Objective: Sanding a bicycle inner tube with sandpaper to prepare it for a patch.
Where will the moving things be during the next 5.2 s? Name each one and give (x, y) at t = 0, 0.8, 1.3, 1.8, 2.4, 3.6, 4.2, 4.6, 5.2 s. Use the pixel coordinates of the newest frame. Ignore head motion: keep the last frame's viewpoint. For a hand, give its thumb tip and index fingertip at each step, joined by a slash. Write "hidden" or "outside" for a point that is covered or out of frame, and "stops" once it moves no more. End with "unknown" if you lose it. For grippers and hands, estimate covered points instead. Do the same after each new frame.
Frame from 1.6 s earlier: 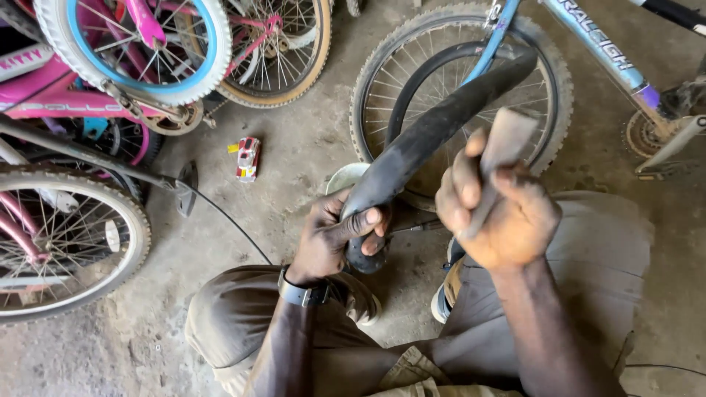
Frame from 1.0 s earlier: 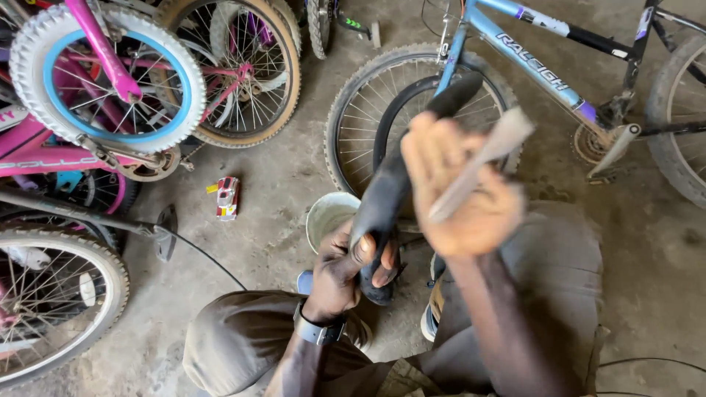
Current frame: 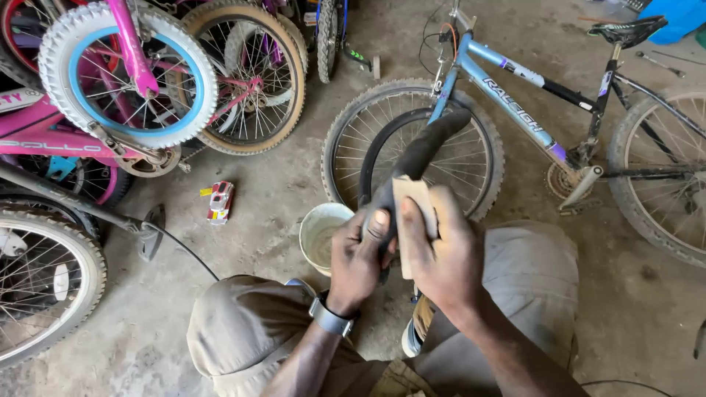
black rubber inner tube: (399, 176) (420, 190) (422, 206) (418, 174) (437, 112) (406, 103) (398, 113) (421, 117) (418, 126)
folded tan sandpaper: (413, 224) (451, 214) (457, 207) (439, 220) (468, 112) (442, 84) (426, 137) (455, 104) (447, 149)
left hand: (384, 220)/(392, 242) (408, 238)/(416, 260) (406, 241)/(415, 260) (398, 217)/(411, 244) (411, 122)/(418, 171) (374, 105)/(390, 147) (383, 113)/(397, 154) (396, 119)/(405, 162) (401, 132)/(410, 174)
right hand: (410, 198)/(417, 199) (446, 206)/(452, 196) (449, 198)/(453, 191) (438, 200)/(438, 177) (463, 94)/(465, 94) (434, 70)/(442, 66) (432, 107)/(440, 99) (451, 96)/(458, 88) (455, 127)/(457, 111)

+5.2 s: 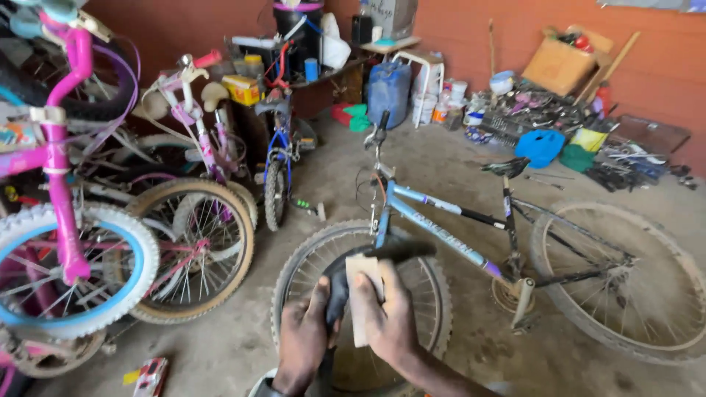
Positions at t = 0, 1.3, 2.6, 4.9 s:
black rubber inner tube: (338, 276) (334, 273) (329, 296) hidden
folded tan sandpaper: (364, 296) (375, 274) (352, 287) hidden
left hand: (323, 284)/(339, 322) (302, 280)/(311, 321) (309, 295)/(328, 326) unknown
right hand: (365, 275)/(364, 260) (366, 261)/(375, 258) (344, 284)/(350, 276) unknown

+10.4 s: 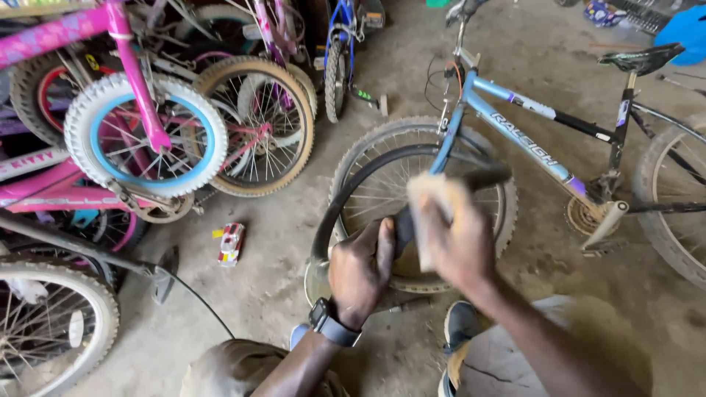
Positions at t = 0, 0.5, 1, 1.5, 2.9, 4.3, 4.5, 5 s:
black rubber inner tube: (404, 224) (400, 224) (402, 221) (404, 222) (389, 226) (411, 224) (405, 215) (400, 213)
folded tan sandpaper: (430, 218) (422, 224) (429, 221) (429, 221) (425, 219) (451, 217) (439, 242) (429, 254)
left hand: (392, 222)/(386, 256) (391, 220)/(387, 253) (387, 221)/(386, 255) (388, 228)/(389, 236) (391, 268)/(384, 262) (404, 255)/(410, 268) (399, 250)/(413, 260) (389, 252)/(401, 265)
right hand: (419, 197)/(421, 195) (406, 201)/(411, 193) (427, 200)/(428, 207) (426, 206)/(429, 197) (417, 204)/(426, 210) (450, 205)/(456, 195) (434, 234)/(430, 213) (420, 246)/(422, 243)

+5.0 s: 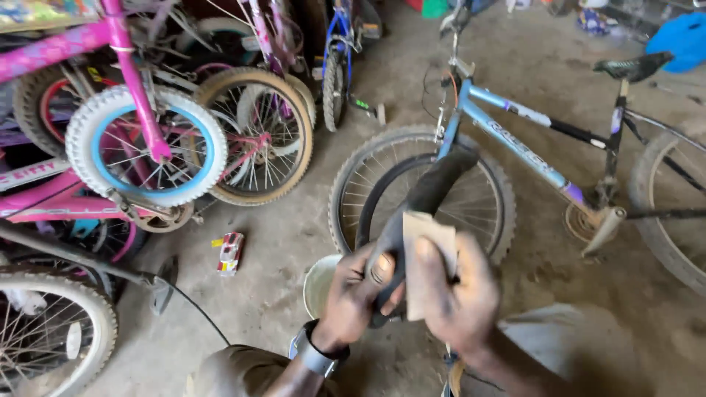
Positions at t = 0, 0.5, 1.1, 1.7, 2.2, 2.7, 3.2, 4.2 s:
black rubber inner tube: (399, 221) (400, 216) (402, 234) (397, 234) (412, 215) (408, 227) (408, 223) (403, 238)
folded tan sandpaper: (428, 262) (425, 260) (440, 223) (427, 262) (426, 264) (436, 256) (428, 258) (455, 253)
left hand: (388, 260)/(401, 273) (385, 256)/(398, 270) (393, 277)/(395, 280) (391, 270)/(393, 278) (403, 272)/(407, 276) (407, 267)/(406, 273) (404, 270)/(398, 282) (379, 264)/(385, 271)
right hand: (419, 254)/(421, 251) (415, 250)/(418, 252) (437, 212)/(445, 192) (422, 255)/(422, 248) (420, 255)/(422, 254) (430, 244)/(433, 250) (425, 249)/(421, 221) (451, 247)/(456, 227)

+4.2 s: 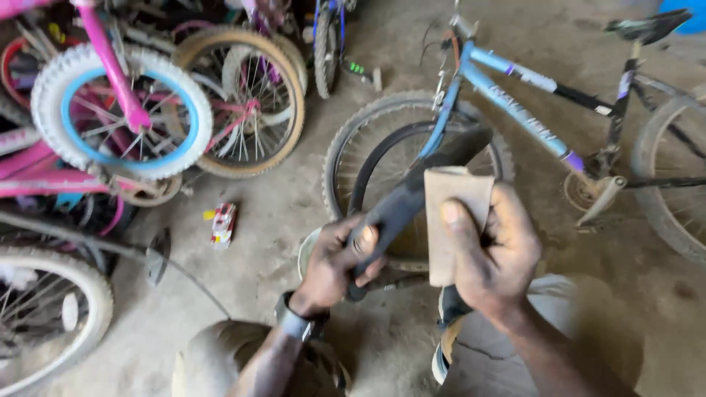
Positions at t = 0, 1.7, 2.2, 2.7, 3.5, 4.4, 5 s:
black rubber inner tube: (399, 206) (313, 237) (309, 217) (363, 234) (391, 196) (400, 209) (373, 213)
folded tan sandpaper: (456, 223) hidden hidden (406, 223) (405, 245) (434, 201) (417, 225)
left hand: (373, 234)/(379, 242) (359, 248)/(367, 250) (360, 240)/(377, 237) (352, 230)/(373, 245) (376, 216)/(382, 267) (380, 226)/(377, 276) (372, 260)/(366, 243)

